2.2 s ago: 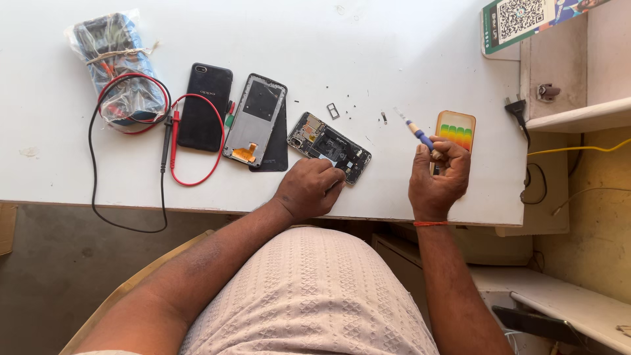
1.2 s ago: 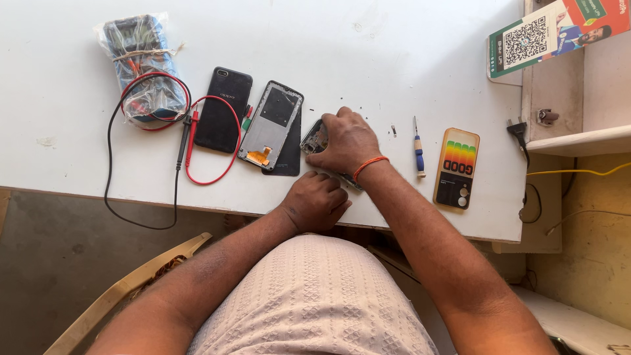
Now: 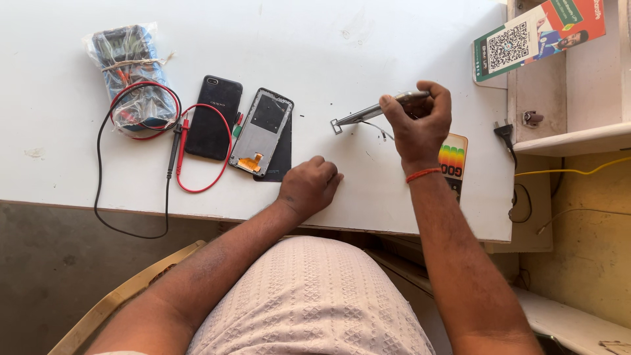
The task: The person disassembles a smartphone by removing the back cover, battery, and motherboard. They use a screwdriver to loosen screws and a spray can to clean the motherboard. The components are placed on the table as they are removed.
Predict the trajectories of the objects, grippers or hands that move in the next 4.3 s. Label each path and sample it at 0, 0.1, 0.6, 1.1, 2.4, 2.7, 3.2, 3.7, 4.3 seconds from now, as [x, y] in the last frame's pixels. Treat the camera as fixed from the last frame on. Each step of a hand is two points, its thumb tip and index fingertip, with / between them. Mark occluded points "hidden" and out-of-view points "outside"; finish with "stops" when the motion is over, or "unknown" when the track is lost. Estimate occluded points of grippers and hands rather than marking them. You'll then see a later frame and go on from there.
opened smartphone with exposed battery and motherboard: [383, 107] [388, 111] [385, 125] [380, 120] [376, 173] [367, 176] [359, 176] [344, 128] [357, 165]
left hand: [341, 174]/[331, 179] [341, 167]/[330, 171] [341, 159]/[329, 164] [334, 148]/[324, 158] [328, 164]/[339, 165] [321, 159]/[327, 152] [317, 159]/[324, 158] [310, 142]/[310, 141] [318, 166]/[330, 163]
right hand: [382, 90]/[417, 74] [387, 101]/[424, 87] [385, 136]/[423, 121] [369, 132]/[411, 113] [391, 186]/[390, 185] [385, 187]/[381, 186] [377, 184]/[376, 183] [447, 109]/[386, 116] [389, 173]/[393, 157]

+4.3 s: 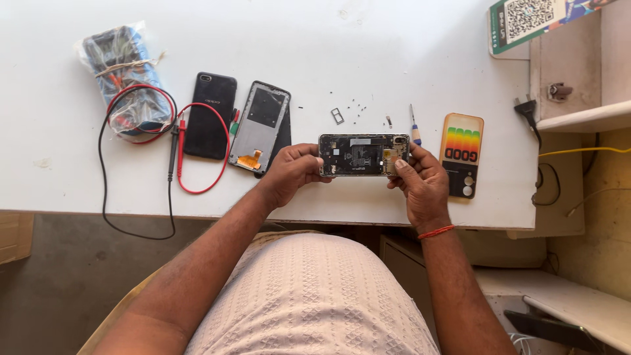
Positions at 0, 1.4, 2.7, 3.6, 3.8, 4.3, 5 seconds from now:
opened smartphone with exposed battery and motherboard: [364, 155] [363, 157] [362, 161] [363, 160] [363, 159] [365, 163] [368, 168]
left hand: [323, 158]/[336, 154] [318, 165]/[331, 162] [321, 167]/[331, 162] [318, 169]/[331, 160] [318, 169]/[332, 161] [323, 166]/[325, 170] [330, 182]/[335, 182]

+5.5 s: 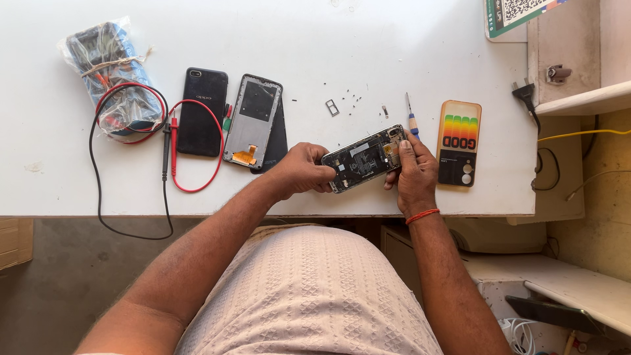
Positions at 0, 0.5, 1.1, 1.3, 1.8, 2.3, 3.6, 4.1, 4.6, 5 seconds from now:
opened smartphone with exposed battery and motherboard: [365, 159] [365, 159] [364, 163] [358, 168] [349, 167] [348, 176] [363, 153] [353, 134] [346, 133] [347, 137]
left hand: [329, 174]/[334, 174] [329, 178]/[334, 176] [317, 183]/[335, 173] [327, 172]/[345, 171] [322, 156]/[331, 174] [322, 167]/[352, 167] [337, 161]/[345, 128] [333, 153]/[329, 112] [341, 166]/[334, 120] [340, 165]/[335, 130]
right hand: [404, 142]/[396, 131] [403, 142]/[397, 131] [414, 145]/[397, 130] [417, 151]/[390, 132] [385, 174]/[414, 154] [377, 173]/[409, 176] [399, 165]/[415, 150] [371, 189]/[364, 182] [366, 192]/[368, 177] [371, 194]/[371, 179]

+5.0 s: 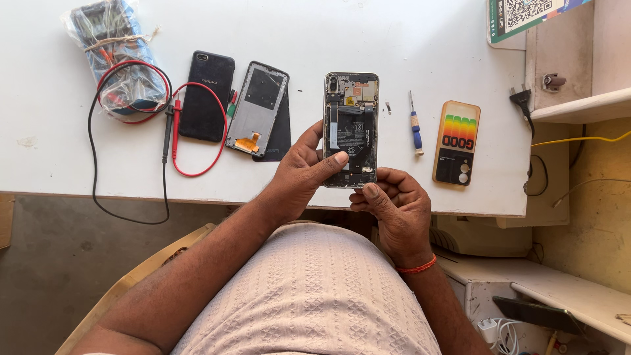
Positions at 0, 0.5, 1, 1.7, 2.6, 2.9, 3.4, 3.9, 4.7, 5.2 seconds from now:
opened smartphone with exposed battery and motherboard: [350, 130] [347, 131] [348, 155] [358, 190] [362, 245] [360, 248] [375, 238] [381, 225] [387, 197] [408, 172]
left hand: [343, 156]/[338, 123] [343, 162]/[337, 123] [295, 134]/[334, 130] [348, 194]/[361, 182] [334, 255]/[389, 205] [329, 256]/[387, 207] [362, 250]/[394, 200] [367, 225]/[396, 192] [374, 190]/[400, 180] [346, 184]/[369, 129]
right hand: [371, 187]/[371, 173] [373, 189]/[372, 170] [394, 173]/[401, 164] [405, 184]/[424, 176] [423, 266]/[480, 263] [424, 277]/[481, 269] [432, 241]/[486, 245] [443, 214]/[482, 218] [408, 202]/[445, 160] [430, 186]/[455, 188]

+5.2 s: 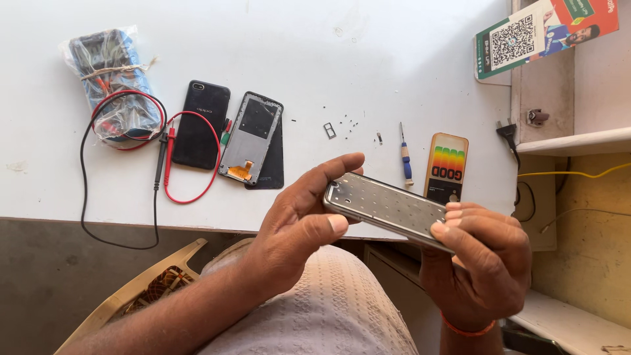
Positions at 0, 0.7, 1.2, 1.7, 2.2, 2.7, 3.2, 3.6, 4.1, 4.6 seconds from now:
opened smartphone with exposed battery and motherboard: [396, 212] [400, 224] [397, 233] [397, 240] [392, 244] [406, 246] [400, 259] [398, 262] [393, 257] [383, 251]
left hand: [335, 224]/[359, 165] [326, 237]/[353, 162] [330, 243]/[338, 155] [338, 254]/[334, 156] [336, 269]/[326, 161] [357, 259]/[353, 174] [359, 250]/[354, 216] [357, 241]/[366, 206] [351, 227]/[362, 201] [329, 213]/[350, 194]
right hand: [418, 225]/[441, 229] [426, 239]/[444, 252] [405, 270]/[440, 273] [399, 277]/[438, 284] [398, 284]/[435, 291] [415, 285]/[462, 279] [429, 262]/[456, 242] [428, 262]/[445, 237] [448, 258]/[445, 234] [506, 269]/[446, 229]

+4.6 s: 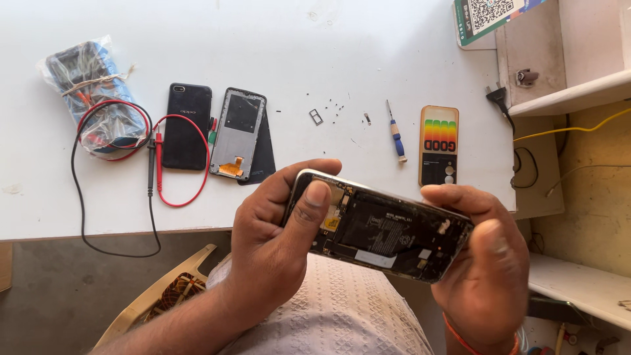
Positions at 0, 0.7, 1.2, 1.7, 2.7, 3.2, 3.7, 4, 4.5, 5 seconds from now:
opened smartphone with exposed battery and motherboard: [376, 226] [358, 205] [359, 207] [356, 206] [353, 182] [338, 178] [340, 174] [343, 173] [342, 180] [341, 183]
left hand: [315, 193]/[337, 174] [300, 172]/[319, 155] [311, 178]/[336, 166] [309, 176]/[335, 164] [280, 170]/[324, 139] [303, 160]/[314, 144] [307, 159]/[316, 138] [313, 165]/[323, 134] [319, 167]/[328, 144] [318, 171]/[327, 152]
right hand: [500, 227]/[439, 197] [359, 256]/[394, 214] [346, 253]/[369, 229] [341, 250]/[344, 220] [369, 209]/[374, 205] [397, 189]/[361, 177] [387, 191]/[363, 172] [370, 205]/[362, 173] [368, 213]/[364, 182] [367, 216]/[367, 184]

